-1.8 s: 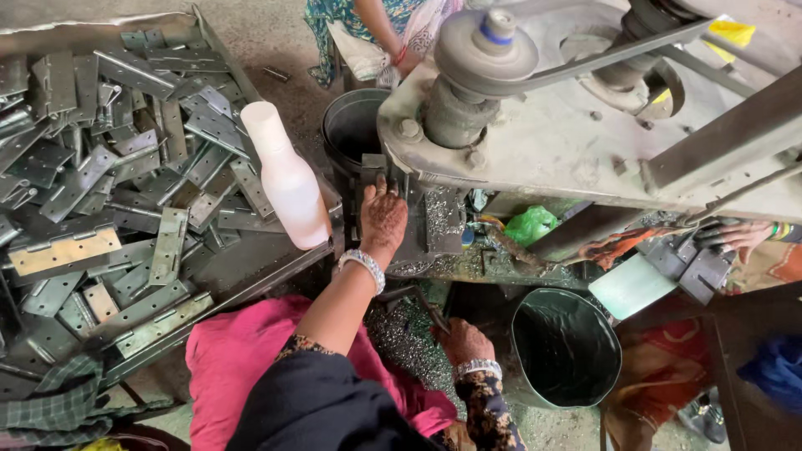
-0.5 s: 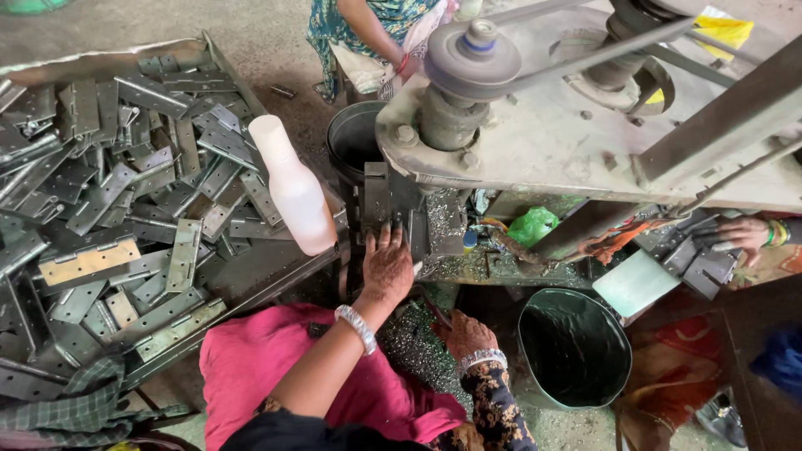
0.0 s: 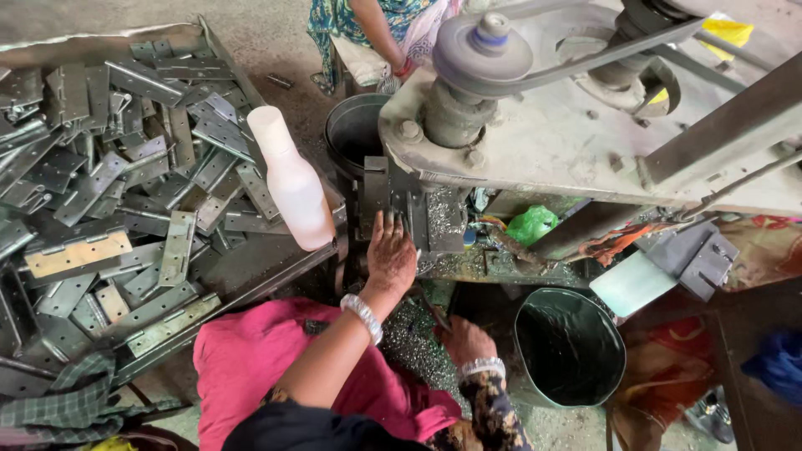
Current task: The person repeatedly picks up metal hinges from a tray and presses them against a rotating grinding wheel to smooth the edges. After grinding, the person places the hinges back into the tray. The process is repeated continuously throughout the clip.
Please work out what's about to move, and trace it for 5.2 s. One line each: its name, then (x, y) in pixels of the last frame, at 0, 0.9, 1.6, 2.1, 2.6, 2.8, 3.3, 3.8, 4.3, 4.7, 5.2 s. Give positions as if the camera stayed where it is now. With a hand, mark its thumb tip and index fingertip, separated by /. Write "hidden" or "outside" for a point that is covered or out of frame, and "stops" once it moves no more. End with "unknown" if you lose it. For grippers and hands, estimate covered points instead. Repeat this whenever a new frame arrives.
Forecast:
dark steel hinge: (401, 215) (398, 203) (402, 197) (401, 183) (398, 177) (406, 181) (396, 187) stops
grey steel hinge: (256, 222) (256, 222) (256, 222) (256, 222) (256, 222) (256, 222) (256, 222) (260, 236) (237, 252) (212, 252) (245, 274)
left hand: (417, 247)/(401, 227) (408, 228)/(402, 209) (406, 219)/(401, 200) (406, 215)/(401, 199) (404, 210)/(399, 199) (407, 203)/(401, 188) (267, 234)/(245, 222) (258, 217)/(244, 219) (227, 251)/(222, 238) (206, 267)/(188, 249) (228, 273)/(223, 265)
right hand: (437, 329)/(453, 335) (432, 342)/(446, 345) (438, 335)/(455, 339) (440, 329)/(456, 333) (440, 335)/(455, 339) (435, 346)/(450, 344) (439, 330)/(451, 322) (435, 325)/(447, 320) (428, 328)/(440, 322) (426, 325)/(440, 323) (430, 322)/(445, 317)

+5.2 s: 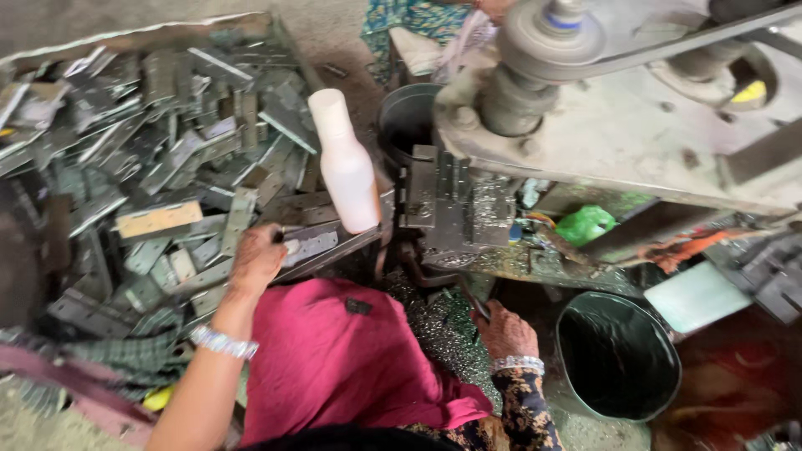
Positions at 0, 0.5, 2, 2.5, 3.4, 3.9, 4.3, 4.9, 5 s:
bent metal lever handle: (471, 298) (481, 303) (475, 314) (480, 315) (483, 307) (477, 305) (476, 313) stops
grey steel hinge: (305, 244) (459, 222) (450, 203) (453, 188) (464, 213) (454, 214) (456, 211) (461, 199) (461, 197)
left hand: (287, 245)/(283, 238) (464, 262)/(463, 237) (455, 237)/(448, 226) (456, 206)/(449, 193) (482, 233)/(479, 224) (467, 247)/(452, 222) (466, 247)/(453, 222) (464, 228)/(455, 214) (462, 231)/(453, 222)
right hand: (473, 312)/(489, 309) (476, 324)/(496, 304) (478, 335)/(495, 343) (480, 342)/(493, 349) (477, 316)/(497, 318) (475, 324)/(494, 318) (475, 330)/(492, 333) stops

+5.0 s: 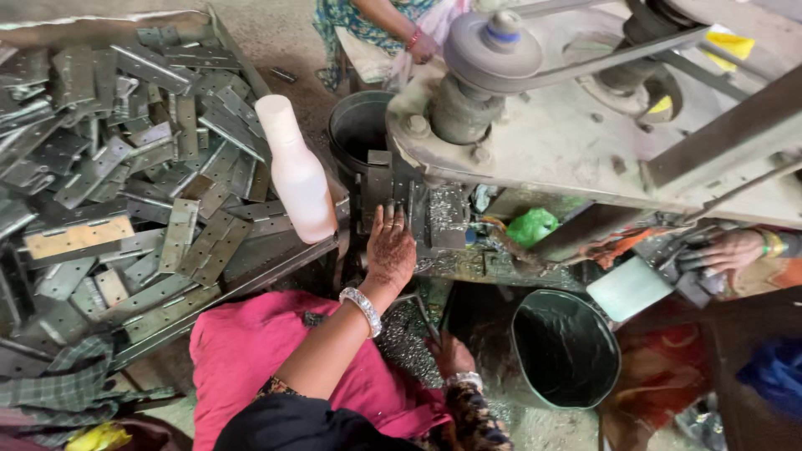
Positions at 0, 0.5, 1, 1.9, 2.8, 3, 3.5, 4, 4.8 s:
bent metal lever handle: (426, 318) (431, 314) (429, 312) (422, 313) (437, 305) (433, 314) stops
grey steel hinge: (406, 203) (406, 186) (405, 187) (403, 184) (403, 184) (403, 184) hidden hidden hidden
brownish steel hinge: (214, 246) (214, 246) (214, 246) (192, 274) (407, 218) (407, 213) (405, 203) (406, 202) (406, 183)
left hand: (409, 236)/(399, 227) (409, 220)/(407, 210) (402, 208)/(400, 193) (213, 266)/(205, 261) (426, 260)/(407, 224) (421, 243)/(406, 218) (418, 236)/(406, 218) (417, 239)/(407, 221) (412, 203)/(408, 194)
right hand: (428, 335)/(443, 333) (426, 330)/(439, 332) (431, 329)/(446, 338) (437, 303)/(446, 300) (435, 323)/(454, 314) (433, 333)/(449, 339) (436, 328)/(453, 332) (432, 332)/(444, 334) (436, 331)/(449, 338)

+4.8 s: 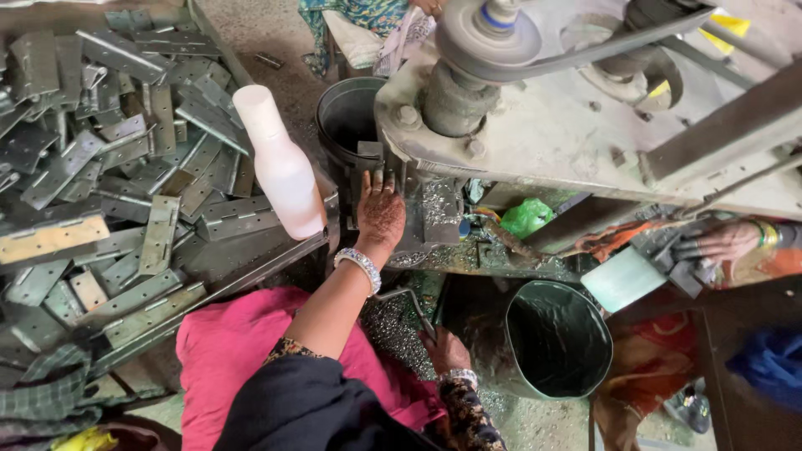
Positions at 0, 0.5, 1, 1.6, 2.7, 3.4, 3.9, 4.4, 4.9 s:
bent metal lever handle: (421, 316) (430, 304) (425, 299) (426, 300) (426, 304) (424, 306) (422, 303) (423, 324) (427, 315)
brownish steel hinge: (393, 182) (404, 235) (402, 231) (408, 218) (395, 228) (393, 207) (395, 190) (389, 189) (399, 177)
left hand: (400, 201)/(396, 190) (418, 287)/(398, 259) (399, 268)/(400, 245) (405, 263)/(423, 236) (415, 261)/(393, 227) (405, 237)/(389, 217) (398, 221)/(390, 200) (395, 207)/(389, 189) (402, 201)/(394, 188)
right hand: (424, 329)/(436, 336) (425, 316)/(446, 318) (423, 313)/(443, 315) (424, 314)/(444, 316) (422, 315)/(442, 317) (425, 323)/(444, 329) (424, 328)/(440, 335) (426, 334)/(440, 339) (429, 330)/(444, 332)

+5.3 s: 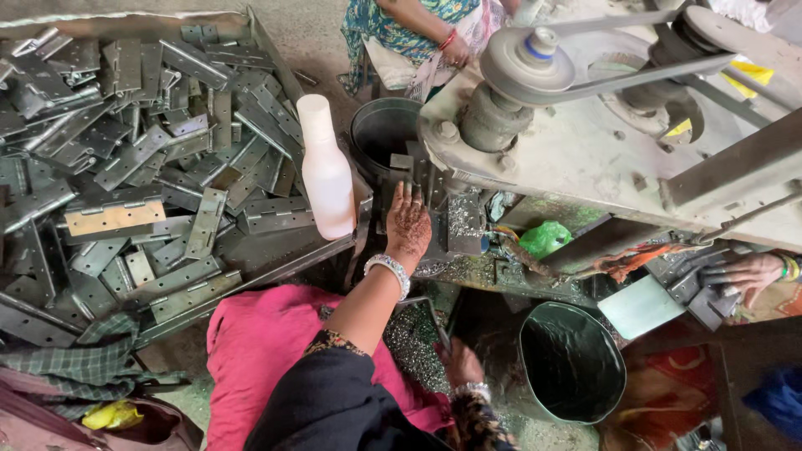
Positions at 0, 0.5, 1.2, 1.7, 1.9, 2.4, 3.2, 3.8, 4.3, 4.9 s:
bent metal lever handle: (437, 324) (431, 317) (469, 336) (442, 323) (432, 318) (430, 317) (424, 321) (418, 329) (424, 330) (436, 307)
brownish steel hinge: (424, 185) (410, 204) (410, 204) hidden hidden hidden hidden hidden hidden hidden
pale steel hinge: (207, 224) (207, 224) (376, 277) (405, 289) (407, 253) (410, 220) (406, 210) (406, 204) (408, 194) (428, 246)
left hand: (425, 216)/(419, 200) (224, 248)/(225, 243) (361, 300)/(367, 280) (383, 286)/(386, 272) (394, 252)/(399, 228) (417, 259)/(403, 237) (405, 252)/(401, 240) (407, 239)/(404, 216) (405, 217)/(406, 193) (413, 261)/(417, 243)
right hand: (440, 337)/(454, 341) (447, 309)/(460, 309) (388, 331)/(420, 284) (435, 323)/(445, 289) (434, 327)/(449, 303) (429, 338)/(445, 332) (423, 345)/(437, 351) (418, 346)/(430, 354) (419, 348)/(431, 352) (427, 315)/(444, 325)

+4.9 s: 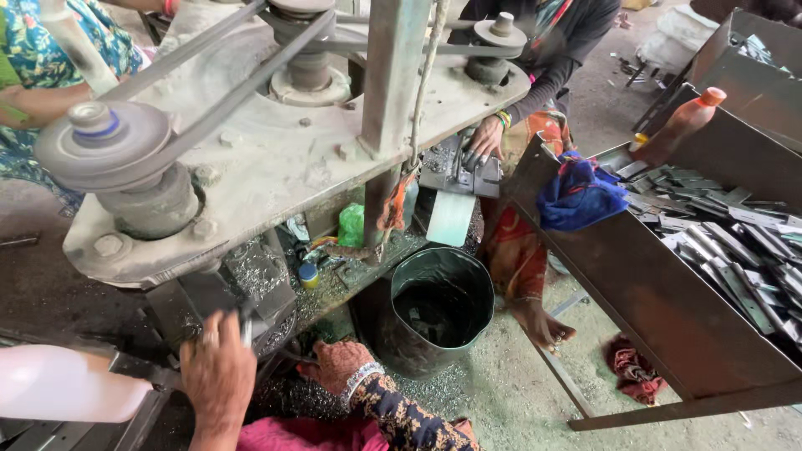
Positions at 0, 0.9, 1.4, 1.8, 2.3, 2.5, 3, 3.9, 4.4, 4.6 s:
bent metal lever handle: (294, 357) (304, 371) (318, 371) (323, 372) (323, 367) (321, 359) (320, 365) (327, 369) (296, 392) (285, 399)
pale steel hinge: (236, 319) (215, 333) (199, 310) (199, 323) (196, 311) (194, 302) (185, 297) (184, 291) (144, 326) (144, 326)
left hand: (244, 337)/(234, 319) (268, 336)/(225, 331) (236, 320)/(208, 309) (248, 337)/(216, 325) (237, 321)/(208, 312) (240, 330)/(219, 318) (226, 311)/(201, 294) (214, 304)/(200, 289) outside outside
right hand: (297, 368)/(324, 356) (306, 390)/(318, 353) (330, 385)/(349, 374) (334, 383)/(350, 374) (337, 378)/(354, 368) (339, 381)/(356, 371) (338, 378)/(354, 371) (344, 376)/(358, 370) (311, 364)/(322, 354) (295, 369)/(309, 356)

